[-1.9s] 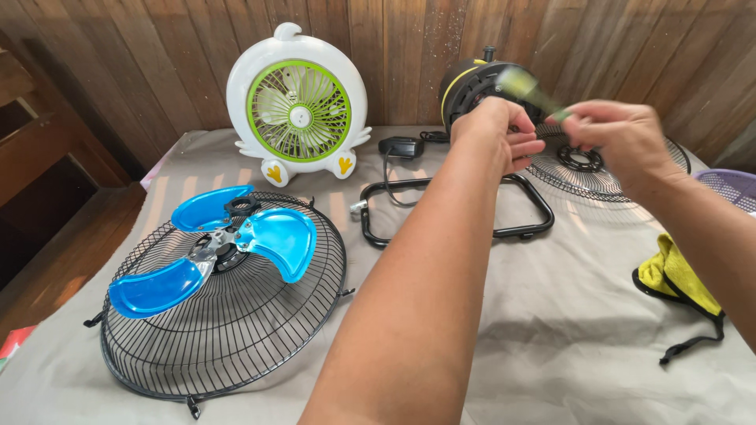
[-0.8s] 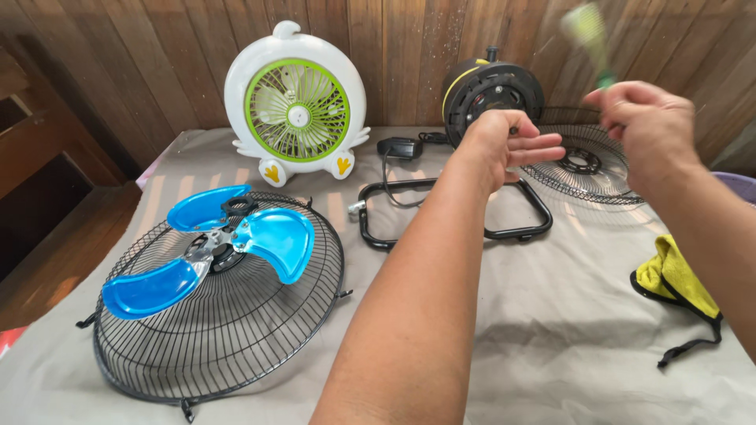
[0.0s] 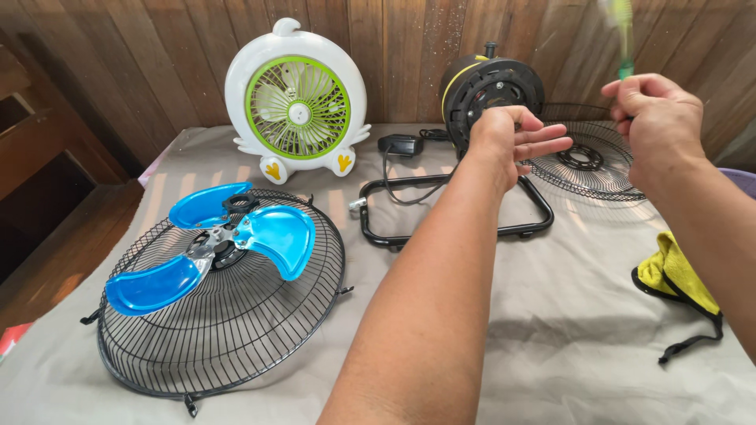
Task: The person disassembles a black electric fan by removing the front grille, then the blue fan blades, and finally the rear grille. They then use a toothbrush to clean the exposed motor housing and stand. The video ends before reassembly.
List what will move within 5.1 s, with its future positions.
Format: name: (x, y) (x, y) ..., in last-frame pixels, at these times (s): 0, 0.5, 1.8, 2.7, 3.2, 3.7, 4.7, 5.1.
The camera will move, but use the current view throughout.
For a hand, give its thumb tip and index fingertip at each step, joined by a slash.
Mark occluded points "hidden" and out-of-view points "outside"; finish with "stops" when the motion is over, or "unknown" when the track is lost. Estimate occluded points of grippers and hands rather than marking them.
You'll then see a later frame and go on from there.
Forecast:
green toothbrush: (625, 50) (530, 97) (520, 105) (558, 112) (549, 137) (557, 119) (566, 116) (537, 166)
left hand: (528, 123)/(534, 123) (529, 121)/(540, 124) (525, 127)/(527, 134) (523, 131)/(524, 136) (520, 126)/(512, 132) (521, 127)/(516, 132) (514, 128)/(515, 144) (521, 124)/(511, 145)
right hand: (590, 99)/(581, 98) (564, 113)/(566, 113) (555, 112)/(551, 122) (575, 137)/(569, 150) (570, 149)/(565, 163) (578, 135)/(578, 156) (579, 130)/(580, 155) (556, 169)/(557, 190)

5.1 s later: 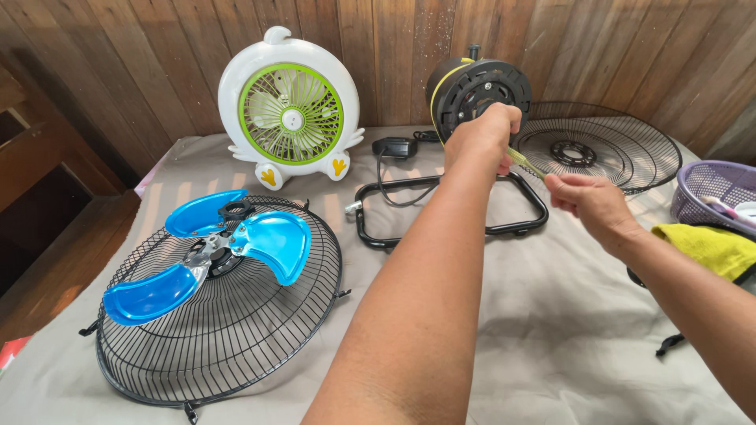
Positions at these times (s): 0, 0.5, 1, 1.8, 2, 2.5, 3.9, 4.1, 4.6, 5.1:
green toothbrush: (532, 169) (536, 160) (542, 149) (559, 126) (534, 125) (533, 88) (530, 110) (534, 159) (535, 139) (523, 181)
left hand: (514, 128)/(506, 148) (528, 121)/(497, 149) (520, 109)/(490, 151) (510, 106)/(481, 144) (509, 109)/(482, 146) (509, 109)/(490, 141) (509, 115)/(492, 142) (508, 115)/(494, 142) (508, 112)/(492, 139) (510, 110)/(487, 145)
right hand: (550, 171)/(552, 192) (550, 161)/(553, 183) (555, 157)/(558, 177) (571, 140)/(576, 167) (555, 138)/(553, 155) (558, 104)/(559, 125) (559, 114)/(558, 126) (557, 157)/(562, 173) (545, 148)/(550, 177) (535, 186)/(540, 217)

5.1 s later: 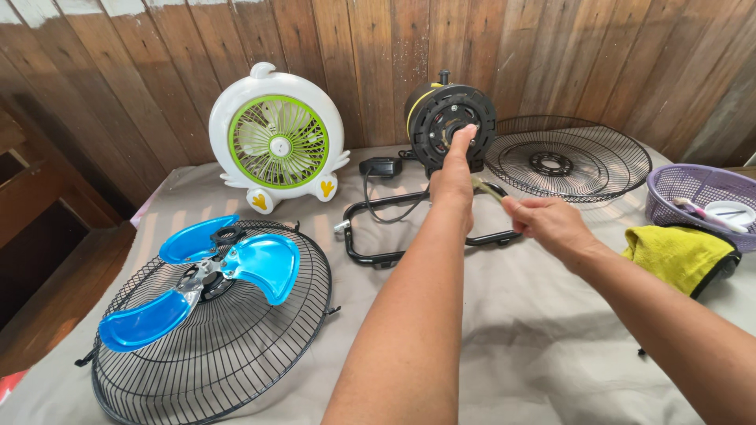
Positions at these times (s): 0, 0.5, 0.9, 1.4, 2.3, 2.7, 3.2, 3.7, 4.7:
green toothbrush: (495, 194) (499, 153) (520, 113) (523, 130) (504, 195) (498, 185) (508, 169) (493, 190) (407, 129)
left hand: (472, 130)/(459, 162) (471, 132)/(460, 162) (473, 132)/(462, 162) (470, 130)/(460, 159) (468, 131)/(457, 161) (468, 130)/(457, 164) (470, 131)/(462, 163) (470, 131)/(458, 163) (419, 155)/(423, 166)
right hand: (506, 197)/(514, 225) (511, 169)/(512, 194) (539, 138)/(540, 161) (537, 150)/(541, 175) (524, 197)/(526, 213) (515, 186)/(518, 201) (522, 177)/(524, 198) (511, 195)/(510, 212) (477, 146)/(475, 167)

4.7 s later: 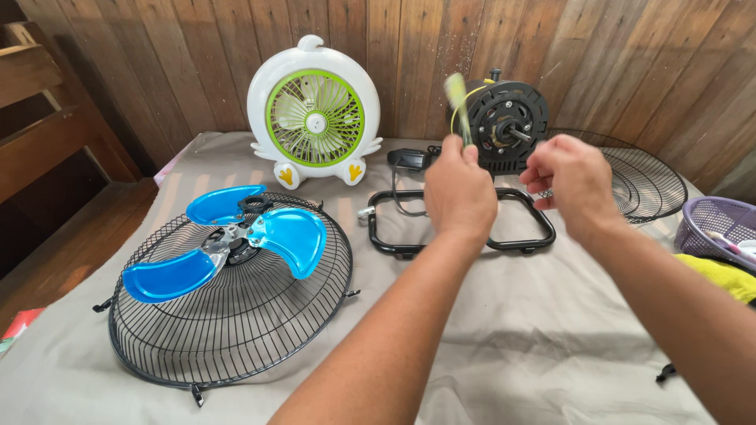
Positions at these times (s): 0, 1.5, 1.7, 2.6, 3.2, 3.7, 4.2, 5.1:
green toothbrush: (464, 120) (474, 122) (483, 139) (468, 142) (454, 144) (453, 140) (427, 162) (457, 189)
left hand: (472, 148)/(474, 161) (451, 148)/(447, 151) (457, 158)/(461, 153) (445, 168)/(440, 171) (433, 176)/(429, 177) (431, 165)/(428, 165) (412, 185)/(409, 183) (436, 203)/(435, 202)
right hand: (531, 147)/(525, 168) (520, 126)/(517, 157) stops

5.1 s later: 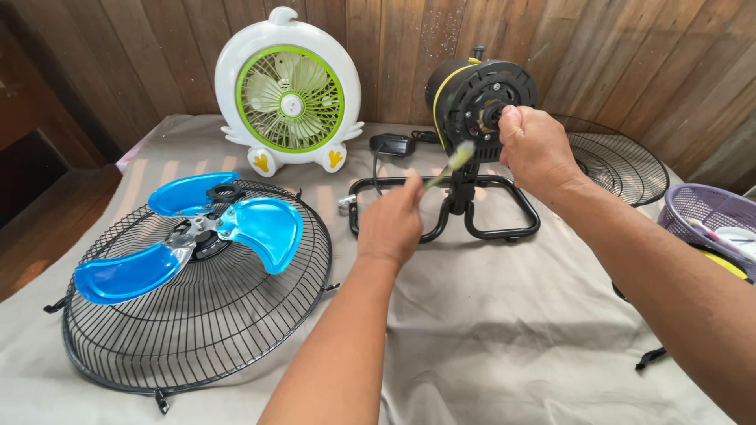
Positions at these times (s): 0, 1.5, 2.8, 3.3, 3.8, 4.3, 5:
green toothbrush: (439, 177) (441, 169) (433, 115) (442, 146) (445, 134) (444, 117) (453, 109)
left hand: (418, 191)/(417, 190) (420, 180)/(413, 182) (413, 134)/(406, 136) (421, 158)/(412, 159) (423, 147)/(418, 145) (421, 134)/(416, 134) (428, 123)/(418, 126)

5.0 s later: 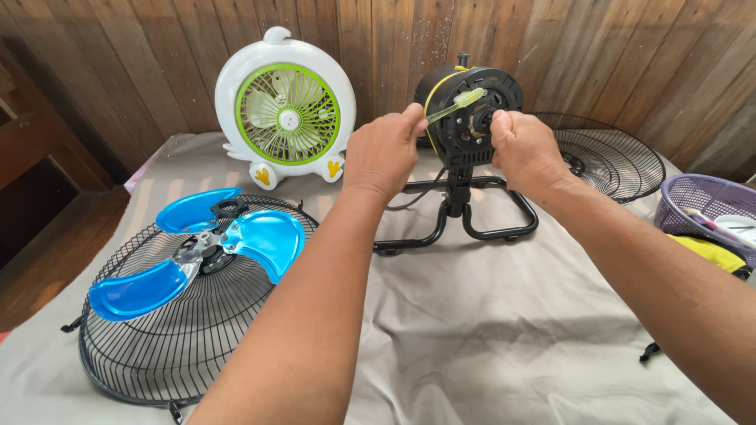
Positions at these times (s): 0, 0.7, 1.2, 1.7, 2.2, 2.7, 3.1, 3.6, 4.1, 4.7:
green toothbrush: (443, 112) (431, 154) (429, 164) (431, 141) (431, 109) (430, 133) (436, 171) (430, 122) (436, 159) (445, 125)
left hand: (419, 127)/(410, 130) (417, 156)/(408, 157) (413, 167)/(405, 168) (413, 150)/(405, 154) (410, 133)/(401, 137) (413, 156)/(405, 159) (416, 180)/(409, 181) (412, 145)/(403, 148) (415, 175)/(406, 178) (429, 142)/(420, 150)

